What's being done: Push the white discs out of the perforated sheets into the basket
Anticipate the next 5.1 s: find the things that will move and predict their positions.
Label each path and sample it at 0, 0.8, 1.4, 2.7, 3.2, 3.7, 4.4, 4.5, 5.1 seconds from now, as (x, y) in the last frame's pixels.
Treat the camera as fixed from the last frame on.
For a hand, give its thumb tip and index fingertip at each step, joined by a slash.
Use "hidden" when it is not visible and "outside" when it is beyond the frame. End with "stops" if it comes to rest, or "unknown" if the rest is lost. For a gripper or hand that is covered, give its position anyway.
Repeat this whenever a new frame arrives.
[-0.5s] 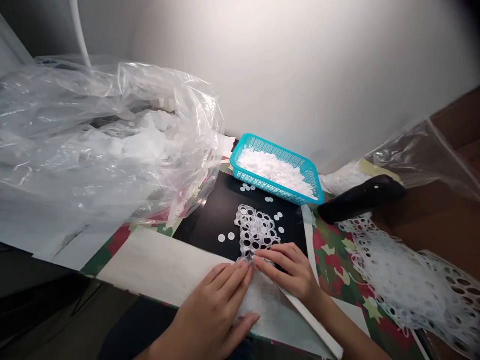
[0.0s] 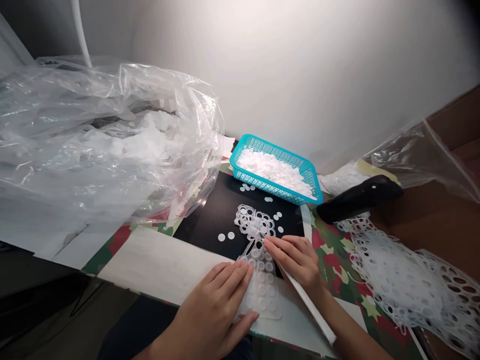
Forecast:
white-handled craft knife: (299, 290) (307, 308) (295, 315) (299, 311) (297, 315) (297, 312) (299, 305) (300, 304) (299, 281)
right hand: (273, 249)/(264, 245) (269, 277)/(260, 271) (267, 276)/(258, 271) (268, 279)/(260, 271) (266, 277)/(258, 271) (267, 277)/(258, 271) (273, 265)/(263, 256) (275, 262)/(263, 253) (281, 245)/(270, 237)

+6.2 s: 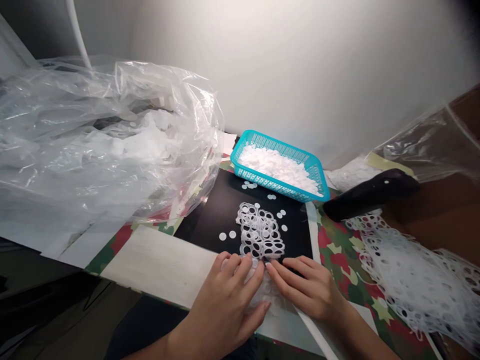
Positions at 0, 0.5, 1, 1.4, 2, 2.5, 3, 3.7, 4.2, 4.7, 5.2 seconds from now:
white-handled craft knife: (306, 320) (309, 317) (309, 317) (313, 310) (310, 292) (318, 298) (325, 288) (323, 298) (319, 310) (311, 311) (312, 305)
right hand: (277, 277)/(269, 271) (279, 279)/(269, 272) (280, 272)/(269, 265) (283, 263)/(272, 254) (285, 247)/(275, 240) (284, 251)/(277, 244) (281, 257)/(274, 254) (280, 268)/(271, 263) (282, 265)/(272, 257) (278, 268)/(268, 259) (277, 266)/(267, 259)

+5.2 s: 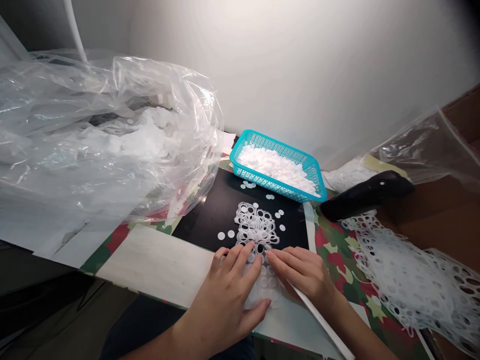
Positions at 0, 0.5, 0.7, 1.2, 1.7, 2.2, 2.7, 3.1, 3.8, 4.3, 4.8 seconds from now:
white-handled craft knife: (309, 304) (317, 292) (336, 282) (350, 276) (363, 269) (327, 303) (348, 294) (334, 281) (331, 272) (332, 276) (334, 271)
left hand: (270, 297)/(266, 260) (269, 296)/(265, 259) (268, 297)/(265, 262) (268, 297)/(264, 260) (267, 296)/(265, 261) (259, 273)/(260, 258) (261, 255)/(268, 263) (260, 272)/(268, 264) (260, 275)/(267, 264) stops
right hand: (275, 266)/(266, 259) (278, 259)/(269, 253) (293, 254)/(283, 248) (301, 251)/(295, 243) (312, 245)/(306, 239) (278, 272)/(267, 266) (289, 271)/(281, 263) (284, 266)/(275, 259) stops

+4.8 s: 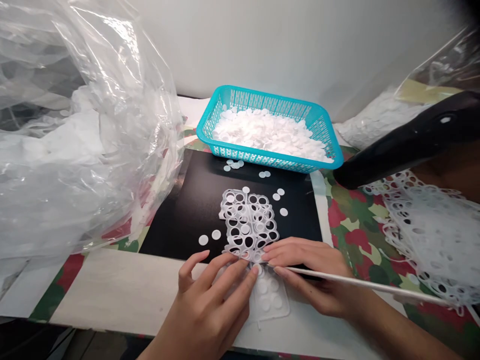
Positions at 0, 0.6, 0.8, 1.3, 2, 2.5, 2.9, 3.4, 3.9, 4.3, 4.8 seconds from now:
white-handled craft knife: (359, 283) (360, 283) (369, 289) (361, 288) (356, 290) (357, 302) (356, 299) (364, 293) (359, 298) (347, 289) (351, 300)
left hand: (253, 291)/(259, 276) (251, 291)/(260, 278) (251, 291)/(260, 278) (256, 270)/(260, 275) (252, 284)/(259, 278) (254, 276)/(258, 282) (249, 276)/(254, 287) (242, 277)/(247, 286) (243, 274)/(251, 287) (247, 283)/(252, 294) (248, 282)/(255, 289)
right hand: (283, 275)/(269, 268) (281, 268)/(270, 261) (286, 272)/(274, 266) (283, 271)/(271, 264) (280, 277)/(268, 270) (278, 276)/(265, 273) (277, 275)/(267, 272) (282, 280)/(270, 273) (277, 277)/(269, 278) (275, 276)/(267, 279) (276, 278)/(269, 286)

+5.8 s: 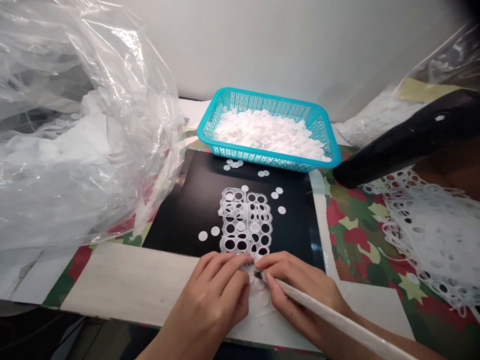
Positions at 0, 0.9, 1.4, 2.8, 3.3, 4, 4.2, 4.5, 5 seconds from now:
white-handled craft knife: (337, 320) (350, 310) (347, 307) (342, 316) (343, 318) (387, 303) (375, 324) (327, 318) (302, 296)
translucent perforated disc sheet: (248, 254) (248, 255) (249, 257) (244, 257) (244, 257) (249, 255) (251, 263) (249, 266) (252, 259)
left hand: (243, 277)/(249, 288) (238, 279)/(247, 293) (245, 294)/(255, 286) (246, 303)/(250, 301) (245, 300)/(248, 300) (242, 290)/(243, 285) (240, 281)/(240, 283) (238, 265)/(244, 273) (249, 274)/(258, 273)
right hand: (275, 280)/(265, 287) (276, 280)/(266, 288) (272, 278)/(264, 286) (271, 284)/(258, 285) (275, 290)/(260, 292) (299, 259)/(284, 245) (300, 267)/(275, 251) (275, 274)/(279, 283) (270, 255)/(275, 269)

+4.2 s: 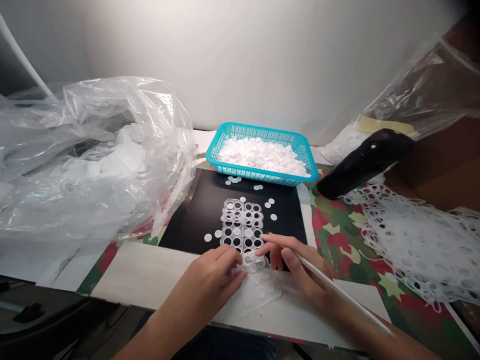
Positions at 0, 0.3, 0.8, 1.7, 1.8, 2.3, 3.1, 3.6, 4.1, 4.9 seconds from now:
white-handled craft knife: (330, 284) (303, 291) (287, 280) (290, 289) (290, 290) (290, 286) (303, 279) (347, 281) (312, 289) (327, 285)
small white disc: hidden hidden hidden (231, 249) (229, 246) (209, 236) (209, 209) (217, 209) stops
left hand: (238, 271)/(239, 273) (237, 256)/(241, 264) (245, 260)/(252, 259) (231, 250)/(231, 255) (231, 248)/(231, 253) (210, 238)/(206, 243) (209, 231)/(213, 209) (246, 270)/(253, 240) (246, 271)/(253, 240) (262, 326)/(266, 284)
right hand: (283, 252)/(263, 240) (265, 262)/(268, 268) (263, 249)/(266, 259) (261, 259)/(274, 268) (262, 259)/(274, 270) (264, 256)/(275, 262) (276, 241)/(272, 239) (290, 242)/(282, 234) (270, 258)/(261, 257) (274, 263)/(265, 262)

